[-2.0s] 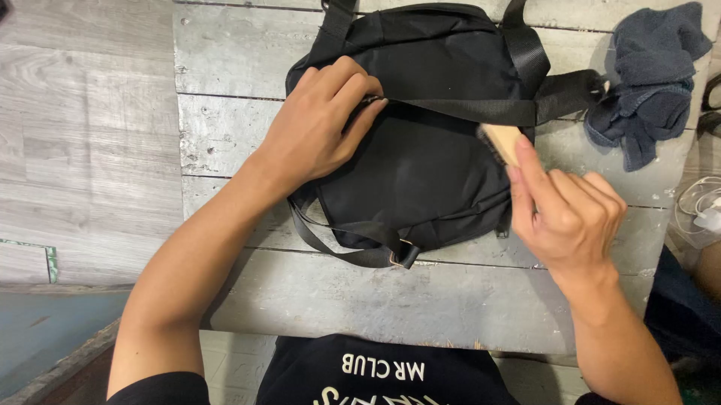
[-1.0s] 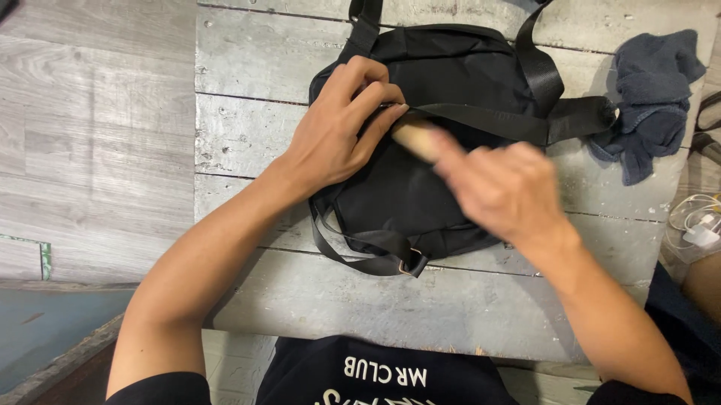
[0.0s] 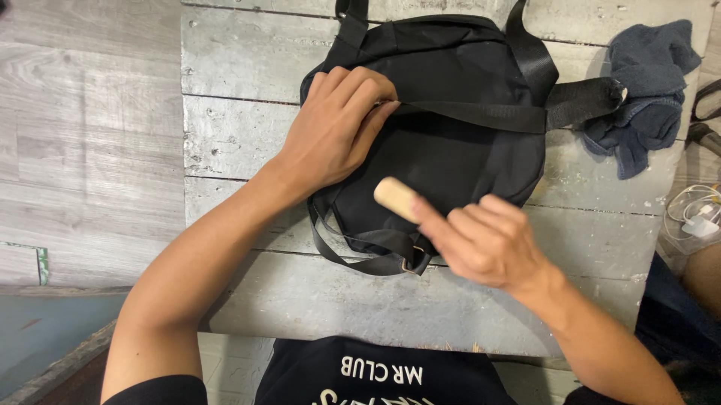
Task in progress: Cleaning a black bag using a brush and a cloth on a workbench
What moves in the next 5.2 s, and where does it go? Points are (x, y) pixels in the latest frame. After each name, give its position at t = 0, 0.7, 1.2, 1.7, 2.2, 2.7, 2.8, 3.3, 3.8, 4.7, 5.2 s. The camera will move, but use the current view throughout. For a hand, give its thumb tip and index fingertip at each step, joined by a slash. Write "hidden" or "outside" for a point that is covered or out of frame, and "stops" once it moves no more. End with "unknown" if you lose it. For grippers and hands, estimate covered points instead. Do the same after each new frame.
black backpack: (426, 137) (418, 128) (412, 124) (414, 122) (410, 124) (409, 124) (413, 122) (418, 129) (419, 133) (423, 132) (427, 132)
wooden brush: (426, 216) (498, 168) (432, 223) (454, 204) (518, 158) (493, 162) (428, 209) (441, 179) (490, 131) (417, 201) (444, 188)
left hand: (391, 103)/(387, 105) (362, 100)/(399, 86) (347, 101)/(393, 80) (359, 89)/(385, 83) (357, 89)/(384, 83) (370, 90)/(384, 87) (370, 89)/(381, 85) (387, 101)/(396, 98) stops
right hand: (430, 215)/(415, 200) (496, 174)/(498, 138) (433, 227)/(428, 208) (454, 213)/(451, 189) (518, 159)/(522, 133) (486, 167)/(492, 134) (432, 217)/(426, 196) (446, 184)/(437, 171) (494, 154)/(485, 126) (425, 206)/(407, 193) (456, 188)/(443, 185)

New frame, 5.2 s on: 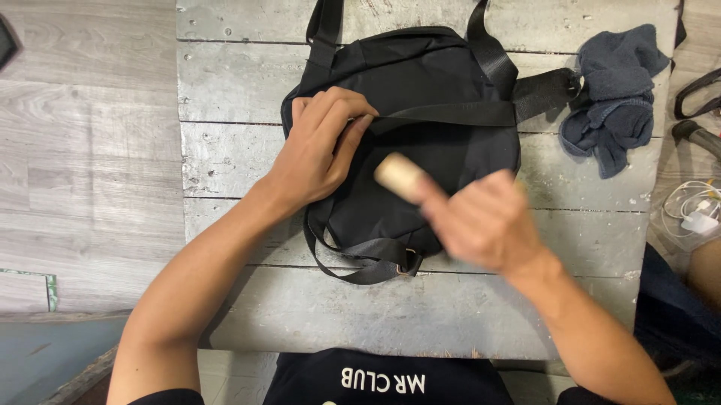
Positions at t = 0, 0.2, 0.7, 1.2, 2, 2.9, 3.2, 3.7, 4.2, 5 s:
black backpack: (403, 144) (401, 143) (406, 148) (407, 145) (406, 144) (407, 139) (407, 145) (402, 151) (389, 151) (404, 166)
wooden brush: (426, 196) (447, 170) (392, 201) (428, 137) (470, 135) (420, 218) (437, 197) (381, 200) (355, 164) (462, 114)
left hand: (367, 117)/(375, 117) (370, 117)/(375, 117) (375, 131)/(381, 128) (380, 144)/(389, 140) (376, 133)/(382, 132) (374, 127)/(377, 127) (371, 127)/(371, 128) (362, 130)/(370, 128) (415, 266)/(436, 249) (366, 142)/(386, 120)
right hand: (437, 195)/(425, 193) (454, 183)/(437, 166) (399, 211)/(378, 186) (437, 163)/(430, 148) (473, 151)/(465, 128) (426, 225)/(415, 209) (441, 205)/(432, 187) (395, 201)/(366, 186) (367, 193)/(355, 166) (458, 135)/(471, 99)

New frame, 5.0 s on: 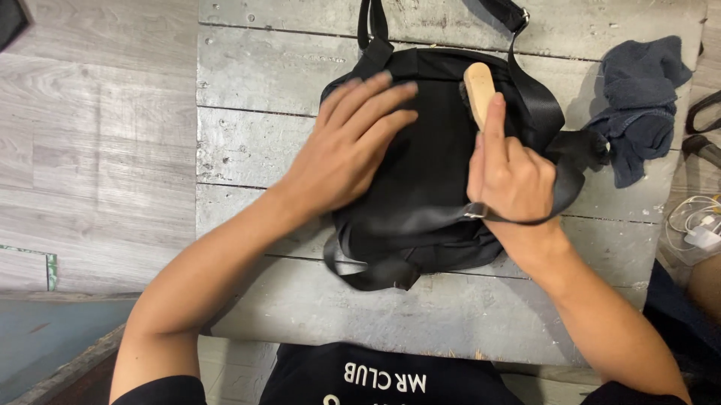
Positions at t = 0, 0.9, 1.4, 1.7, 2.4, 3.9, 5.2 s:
black backpack: (428, 161) (433, 161) (433, 157) (432, 158) (438, 153) (418, 134) (412, 140)
wooden brush: (487, 113) (503, 134) (508, 163) (484, 142) (454, 205) (541, 229) (567, 180)
dark blue cloth: (640, 106) (640, 106) (640, 106) (640, 106) (640, 106) (640, 106) (660, 75)
left hand: (391, 134)/(414, 113) (400, 136)/(415, 110) (398, 132)/(413, 105) (399, 135)/(415, 106) (401, 133)/(419, 102) (393, 127)/(378, 67) (380, 103)/(331, 68)
right hand: (481, 134)/(498, 97) (496, 148)/(504, 109) (500, 189)/(516, 145) (474, 162)/(486, 122) (464, 211)/(451, 181) (565, 261)/(549, 227) (678, 109)/(698, 65)

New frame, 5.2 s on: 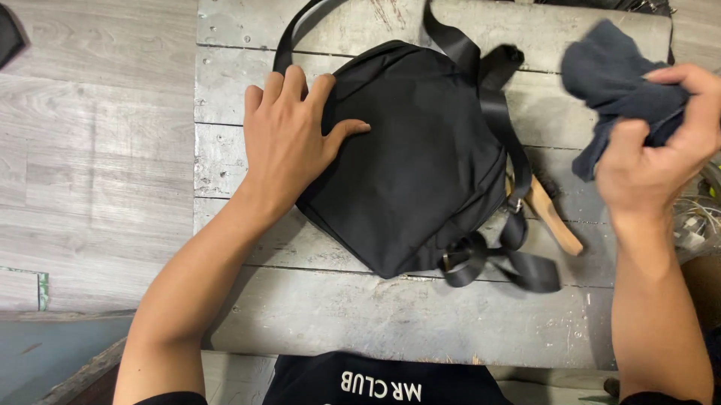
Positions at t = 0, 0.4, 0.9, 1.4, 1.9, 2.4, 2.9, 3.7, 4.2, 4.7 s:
dark blue cloth: (622, 92) (395, 114) (366, 162) (432, 104) (457, 129) (481, 119) (350, 212) (391, 235) (350, 220) (457, 131)
left hand: (369, 121)/(322, 90) (330, 96)/(335, 85) (340, 99)/(336, 86) (356, 114)/(337, 88) (350, 108)/(336, 85) (351, 111)/(342, 89) stops
right hand: (640, 123)/(653, 84) (390, 162)/(368, 119) (353, 179)/(341, 173) (426, 128)/(411, 120) (460, 151)/(447, 143) (480, 143)/(470, 117) (362, 239)/(344, 238) (411, 266)/(390, 261) (371, 244)/(346, 242) (456, 152)/(435, 142)

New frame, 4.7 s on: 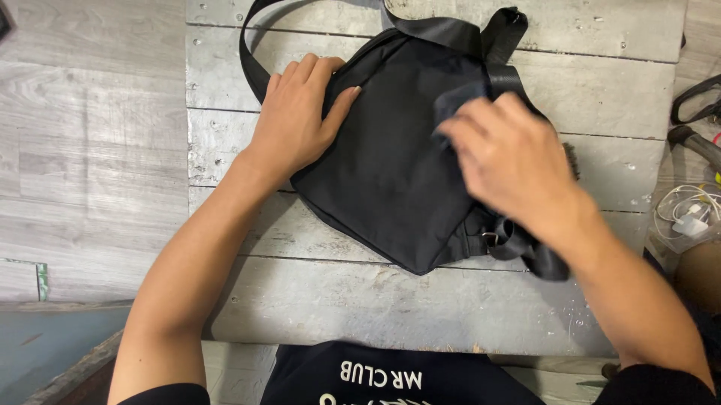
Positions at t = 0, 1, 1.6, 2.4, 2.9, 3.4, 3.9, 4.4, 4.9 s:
black backpack: (400, 149) (409, 138) (422, 68) (430, 143) (434, 138) (440, 141) (445, 127) stops
wooden brush: (570, 164) (570, 164) (588, 185) (539, 180) (515, 181) (496, 200) (504, 148) (473, 147) (420, 208)
dark blue cloth: (464, 113) (624, 109) stops
left hand: (355, 91)/(342, 68) (427, 276)/(461, 215) (386, 150)/(377, 94) (324, 108)/(308, 96) (418, 44)/(372, 38) (374, 73)/(342, 92) (411, 99)/(422, 62) (409, 103)/(421, 61) (394, 96)/(421, 63)
right hand: (462, 135)/(441, 124) (613, 182)/(643, 166) (561, 203)/(589, 221) (500, 194)/(523, 191) (514, 167)/(517, 189) (474, 215)/(486, 198) (476, 158)/(495, 123) (463, 159)/(464, 129) (417, 213)/(407, 189)

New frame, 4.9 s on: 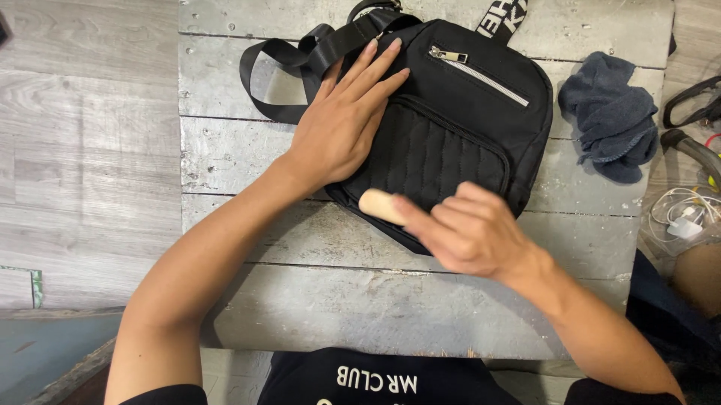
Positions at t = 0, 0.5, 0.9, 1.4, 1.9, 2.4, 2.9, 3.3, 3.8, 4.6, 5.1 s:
black backpack: (431, 135) (431, 138) (432, 138) (433, 137) (432, 136) (434, 136) (417, 127) stops
wooden brush: (406, 216) (420, 136) (423, 143) (409, 188) (447, 183) (426, 225) (476, 161) (476, 166) (427, 238) (432, 225) (478, 171)
left hand: (383, 105)/(409, 73) (343, 113)/(397, 78) (345, 114)/(397, 86) (346, 116)/(398, 86) (349, 111)/(398, 86) (399, 118)/(410, 96) (377, 106)/(390, 90) stops
right hand: (408, 220)/(397, 197) (425, 145)/(415, 116) (423, 151)/(420, 121) (418, 192)/(402, 169) (449, 189)/(445, 155) (432, 228)/(422, 210) (477, 167)/(473, 144) (479, 174)/(481, 152) (435, 237)/(421, 225) (432, 231)/(432, 212) (479, 179)/(479, 156)

